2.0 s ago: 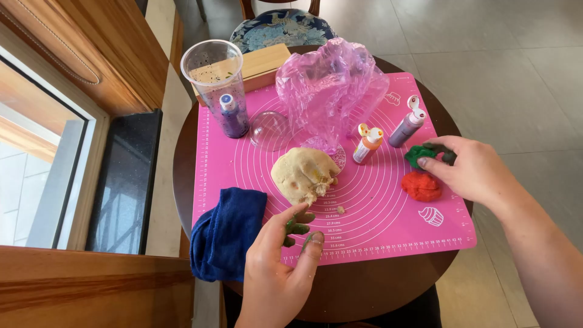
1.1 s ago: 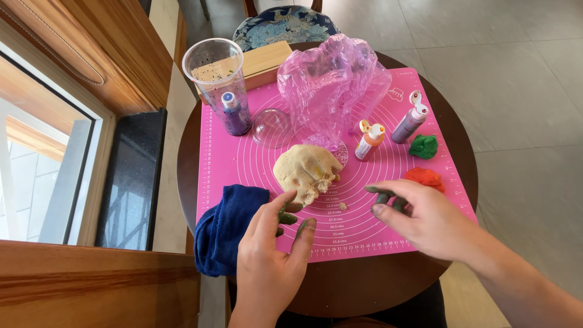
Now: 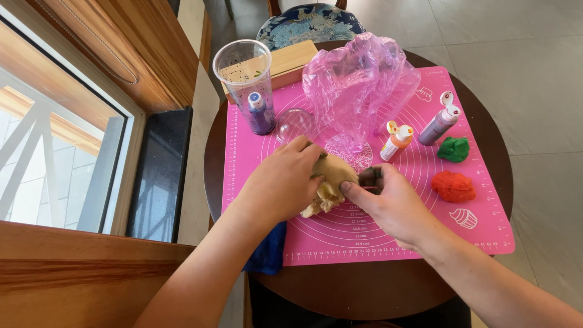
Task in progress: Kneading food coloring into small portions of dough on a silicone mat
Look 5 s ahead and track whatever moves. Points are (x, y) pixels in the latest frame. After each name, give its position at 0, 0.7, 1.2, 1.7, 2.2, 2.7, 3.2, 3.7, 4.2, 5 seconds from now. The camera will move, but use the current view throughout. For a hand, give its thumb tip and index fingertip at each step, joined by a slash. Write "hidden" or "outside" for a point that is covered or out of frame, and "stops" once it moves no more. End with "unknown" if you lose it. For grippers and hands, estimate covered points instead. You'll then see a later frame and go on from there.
small dough piece: hidden (343, 169) (418, 178) (383, 182) (391, 216) (392, 220) (395, 212) (432, 211) stops
dark red food coloring bottle: (439, 124) (439, 124) (439, 124) (439, 124) (439, 124) (444, 126) (457, 129) (459, 153) (467, 154) (462, 158)
left hand: (317, 180)/(319, 160) (314, 181)/(327, 155) (303, 174)/(313, 149) (329, 195)/(330, 158) (392, 213)/(395, 209) (394, 216)/(401, 201) (380, 218)/(391, 194) (389, 194)/(432, 193) (389, 190)/(432, 191) (386, 192)/(421, 195)
right hand: (343, 184)/(357, 177) (337, 179)/(338, 162) (420, 181)/(407, 169) (389, 199)/(383, 163) (438, 222)/(421, 187) (432, 144)/(449, 124) (456, 122)/(458, 106) (436, 185)/(441, 136) (442, 193)/(455, 133) (459, 141)/(448, 142)

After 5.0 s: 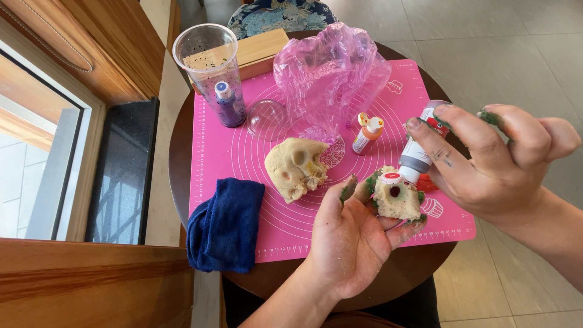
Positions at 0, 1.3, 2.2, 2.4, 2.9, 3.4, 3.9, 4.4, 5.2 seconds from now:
small dough piece: (396, 195) (383, 197) (366, 201) (375, 200) (390, 220) (380, 209) (377, 207) (384, 204) (378, 205)
dark red food coloring bottle: (423, 142) (427, 111) (411, 101) stops
left hand: (352, 178)/(386, 180) (368, 194)/(379, 179) (347, 195)/(365, 185) (351, 189)/(378, 180) (366, 213)/(376, 196) (381, 222)/(371, 191) (377, 217)/(374, 196) (371, 213)/(370, 190) (379, 213)/(377, 184)
right hand: (420, 125)/(409, 127) (413, 122)/(422, 97) (421, 107)/(450, 59) (401, 251)/(401, 164) (392, 237)/(401, 178) (413, 230)/(412, 175) (388, 216)/(388, 197) (398, 202)/(388, 185) (388, 218)/(382, 190)

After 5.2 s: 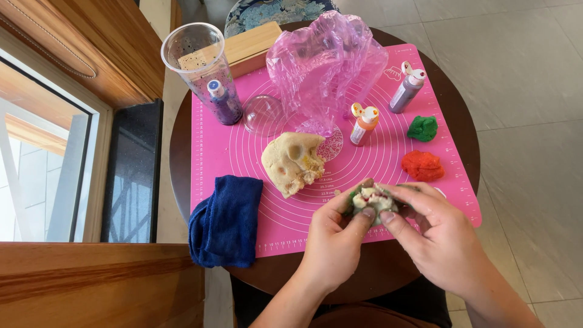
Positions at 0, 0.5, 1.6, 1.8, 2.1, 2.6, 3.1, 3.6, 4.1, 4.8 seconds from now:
small dough piece: (373, 201) (378, 218) (369, 195) (379, 193) (364, 190) (365, 195) (370, 194) (371, 188) (367, 201) (365, 200)
left hand: (374, 209)/(373, 180) (382, 222)/(390, 203) (368, 206)/(353, 168) (379, 224)/(364, 173) (358, 189)/(367, 176) (366, 201)/(368, 181) (376, 211)/(360, 169) (364, 196)/(378, 182) (373, 202)/(375, 189) (369, 199)/(367, 182)
right hand: (384, 214)/(378, 186) (401, 216)/(379, 193) (384, 202)/(379, 182) (390, 195)/(392, 181) (395, 214)/(376, 179) (389, 196)/(381, 180) (398, 207)/(384, 178) (393, 198)/(384, 169) (403, 203)/(391, 177) (393, 208)/(394, 173)

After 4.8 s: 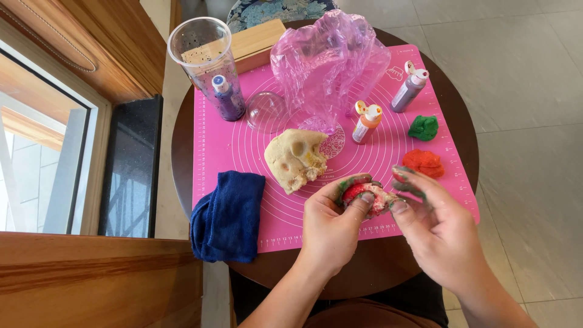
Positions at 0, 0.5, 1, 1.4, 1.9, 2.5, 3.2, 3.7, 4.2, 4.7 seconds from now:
small dough piece: (368, 197) (371, 187) (368, 199) (389, 192) (378, 194) (393, 194) (384, 189) (375, 194) (387, 189) (383, 193)
left hand: (371, 195)/(370, 179) (369, 194)/(388, 185) (366, 201)/(375, 192) (369, 226)/(362, 162) (375, 201)/(368, 175) (375, 198)/(385, 181) (385, 210)/(393, 187) (380, 194)/(383, 192) (385, 206)/(386, 173) (387, 206)/(366, 156)
right hand: (395, 205)/(397, 171) (382, 194)/(380, 182) (396, 210)/(393, 182) (391, 193)/(394, 176) (406, 202)/(397, 181) (402, 188)/(397, 171) (399, 189)/(399, 177) (397, 216)/(391, 186) (397, 202)/(398, 177) (392, 200)/(392, 173)

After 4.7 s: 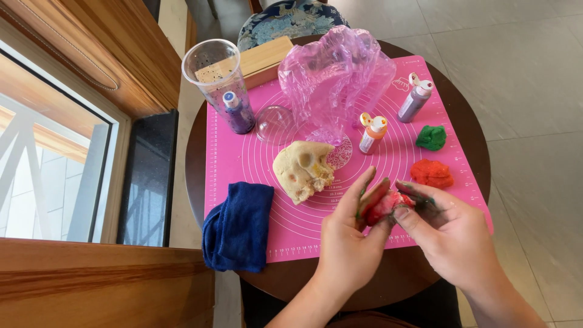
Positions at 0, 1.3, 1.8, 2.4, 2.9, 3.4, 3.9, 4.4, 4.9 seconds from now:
small dough piece: (390, 205) (385, 208) (369, 206) (369, 199) (383, 204) (370, 207) (388, 206) (392, 206) (374, 204)
left hand: (393, 218)/(371, 169) (374, 210)/(386, 190) (375, 217)/(368, 190) (371, 205)/(369, 181) (379, 220)/(366, 174) (373, 212)/(376, 193) (369, 205)/(382, 184) (389, 221)/(377, 181) (382, 211)/(379, 186)
right hand: (399, 211)/(399, 185) (389, 216)/(387, 190) (396, 230)/(386, 201) (394, 216)/(384, 198) (400, 212)/(397, 188) (406, 222)/(396, 194) (398, 206)/(396, 195) (402, 209)/(405, 193) (411, 235)/(413, 182)

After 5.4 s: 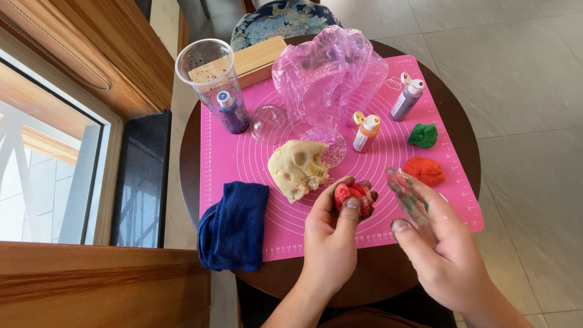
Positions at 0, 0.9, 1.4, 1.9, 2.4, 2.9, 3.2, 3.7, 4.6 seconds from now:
small dough piece: (353, 198) (375, 202) (376, 204) (378, 212) (383, 208) (390, 202) (374, 215) (383, 202) (380, 205)
left hand: (353, 199)/(353, 179) (377, 210)/(381, 196) (382, 222)/(379, 187) (365, 215)/(374, 194) (375, 216)/(371, 186) (396, 232)/(392, 190) (372, 199)/(372, 208) (389, 223)/(381, 195) (385, 227)/(358, 177)
right hand: (398, 225)/(399, 175) (395, 224)/(390, 186) (392, 206)/(391, 194) (386, 207)/(368, 190) (397, 228)/(382, 186) (401, 201)/(402, 185) (403, 237)/(381, 196) (400, 206)/(399, 190) (397, 204)/(395, 188)

